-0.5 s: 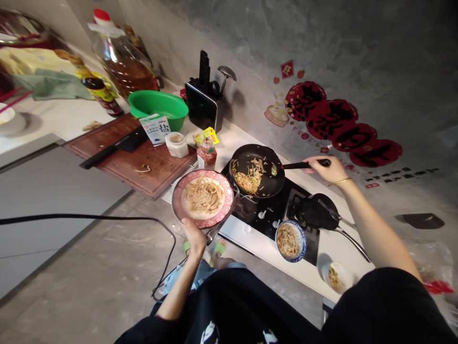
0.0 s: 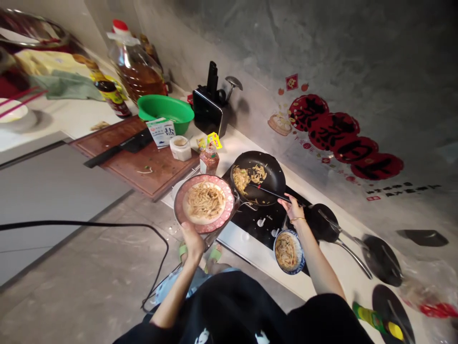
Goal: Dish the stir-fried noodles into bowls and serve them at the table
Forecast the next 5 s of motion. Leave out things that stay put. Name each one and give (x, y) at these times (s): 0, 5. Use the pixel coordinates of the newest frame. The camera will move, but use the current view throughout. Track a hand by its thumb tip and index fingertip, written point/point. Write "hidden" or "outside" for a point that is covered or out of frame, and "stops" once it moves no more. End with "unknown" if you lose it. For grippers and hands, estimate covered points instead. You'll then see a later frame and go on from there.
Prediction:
pink patterned bowl: (204, 204) (257, 172)
black spatula: (272, 193) (328, 205)
left hand: (184, 223)/(189, 207) (241, 168)/(242, 163)
right hand: (290, 195)/(287, 194) (365, 239)/(358, 229)

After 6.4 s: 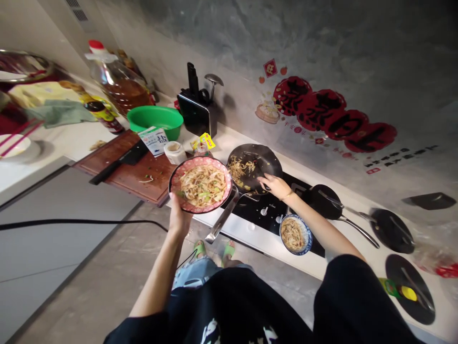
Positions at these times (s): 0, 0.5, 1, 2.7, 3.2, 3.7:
pink patterned bowl: (200, 184) (193, 189) (201, 193) (243, 170) hidden hidden
black spatula: (260, 177) (271, 177) (285, 170) (300, 180) (305, 176) (271, 186)
left hand: (172, 192)/(186, 179) (164, 200)/(179, 183) (174, 205)/(185, 188) (224, 169)/(229, 165) unknown
right hand: (261, 184)/(256, 181) (275, 185)/(270, 183) (301, 160)/(296, 164) (341, 202)/(333, 198) (352, 198)/(342, 196) (275, 200)/(273, 196)

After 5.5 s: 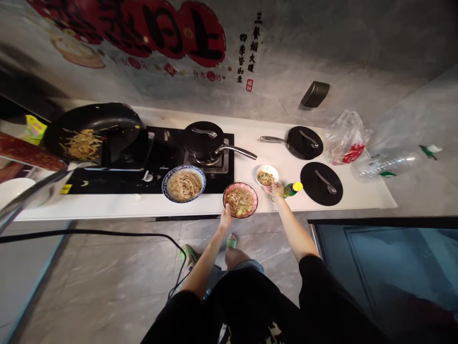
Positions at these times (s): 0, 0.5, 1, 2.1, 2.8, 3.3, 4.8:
pink patterned bowl: (240, 201) (250, 192) (249, 190) hidden hidden (247, 191) (247, 191)
small white bowl of garnish: (267, 177) (259, 164) (254, 165) stops
round black jar lid: hidden hidden (267, 174) outside outside outside outside
small metal spoon: hidden hidden hidden hidden outside outside (11, 208)
left hand: (229, 201)/(232, 198) (240, 193)/(240, 192) (242, 196)/(236, 194) outside outside outside outside
right hand: (271, 181)/(270, 180) (262, 169)/(261, 169) (266, 172)/(271, 166) outside outside outside outside

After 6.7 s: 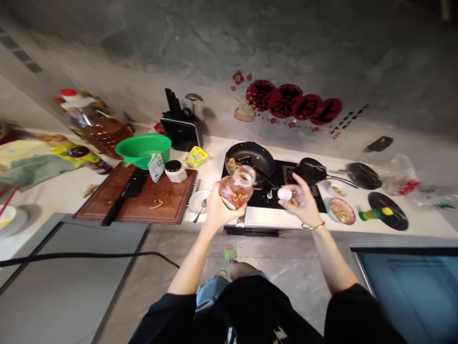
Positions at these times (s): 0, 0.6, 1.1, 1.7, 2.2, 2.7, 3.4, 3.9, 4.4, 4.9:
black spatula: (262, 175) (262, 175) (262, 175) (262, 175) (262, 175) (262, 175) (262, 175) (262, 173) (262, 170) (259, 160)
chili sauce bottle: (237, 188) (361, 309) outside outside (433, 215) (397, 185) (376, 191) (370, 194) stops
small white bottle cap: (285, 194) outside outside outside outside (448, 172) (442, 182) (438, 190) hidden hidden
left hand: (243, 203)/(228, 180) (371, 323)/(370, 290) outside outside (447, 210)/(427, 199) (407, 188)/(395, 179) (382, 196)/(373, 186) (396, 199)/(382, 192) unknown
right hand: (282, 203)/(293, 176) outside/(450, 323) outside outside (455, 183)/(435, 178) (427, 171)/(411, 166) (385, 184)/(385, 181) (394, 193)/(385, 194) (270, 186)/(269, 174) (266, 164)/(264, 163)

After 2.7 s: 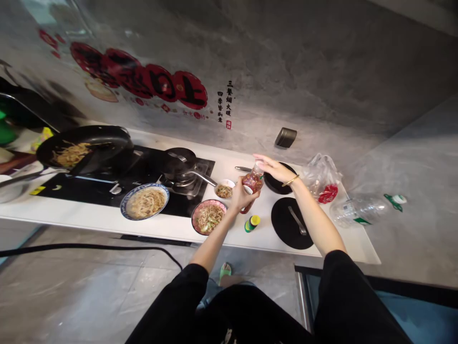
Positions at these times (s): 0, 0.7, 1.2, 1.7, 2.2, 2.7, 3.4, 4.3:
black spatula: (89, 158) (89, 158) (88, 158) (87, 158) (89, 147) (85, 136) (90, 160) (79, 154)
black wok with steel handle: (84, 149) (84, 149) (84, 149) (96, 151) (107, 153) stops
chili sauce bottle: (250, 186) (258, 196) (253, 200) stops
small white bottle cap: (260, 164) (263, 181) (265, 190) stops
left hand: (258, 191)/(248, 178) (261, 203)/(257, 189) (158, 201)/(173, 192) unknown
right hand: (258, 165)/(252, 160) (258, 186)/(265, 183) (183, 193)/(190, 195) (59, 176)/(75, 162) (58, 147)/(75, 148) (57, 142)/(75, 140) (56, 152)/(77, 154) (48, 152)/(65, 152)

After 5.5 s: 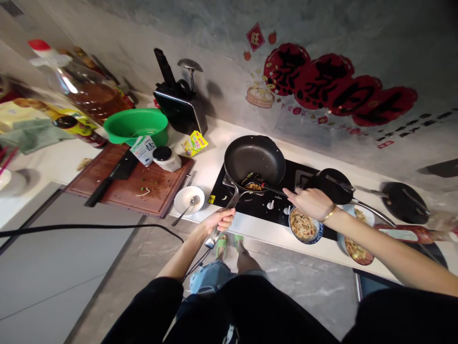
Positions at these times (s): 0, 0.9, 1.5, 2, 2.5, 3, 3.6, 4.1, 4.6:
black spatula: (276, 191) (301, 205) (346, 247) (352, 244) (351, 245) (370, 248) (368, 241) (352, 241) (381, 248)
black wok with steel handle: (255, 164) (271, 162) (321, 194) (326, 210) (324, 203) (321, 200) (319, 196) (326, 194) (325, 201)
left hand: (236, 210)/(232, 215) (246, 234)/(242, 231) (282, 261)/(278, 260) (298, 272)/(293, 272) (300, 268)/(294, 266) (299, 264)/(293, 263) (297, 264)/(291, 264) (302, 268)/(295, 265) (308, 276)/(301, 274)
right hand: (289, 198)/(284, 190) (328, 232)/(323, 217) (378, 276)/(366, 258) (380, 265)/(369, 249) (368, 259)/(359, 245) (395, 265)/(382, 250) (400, 257)/(386, 244) (373, 260)/(363, 245) (415, 266)/(399, 251)

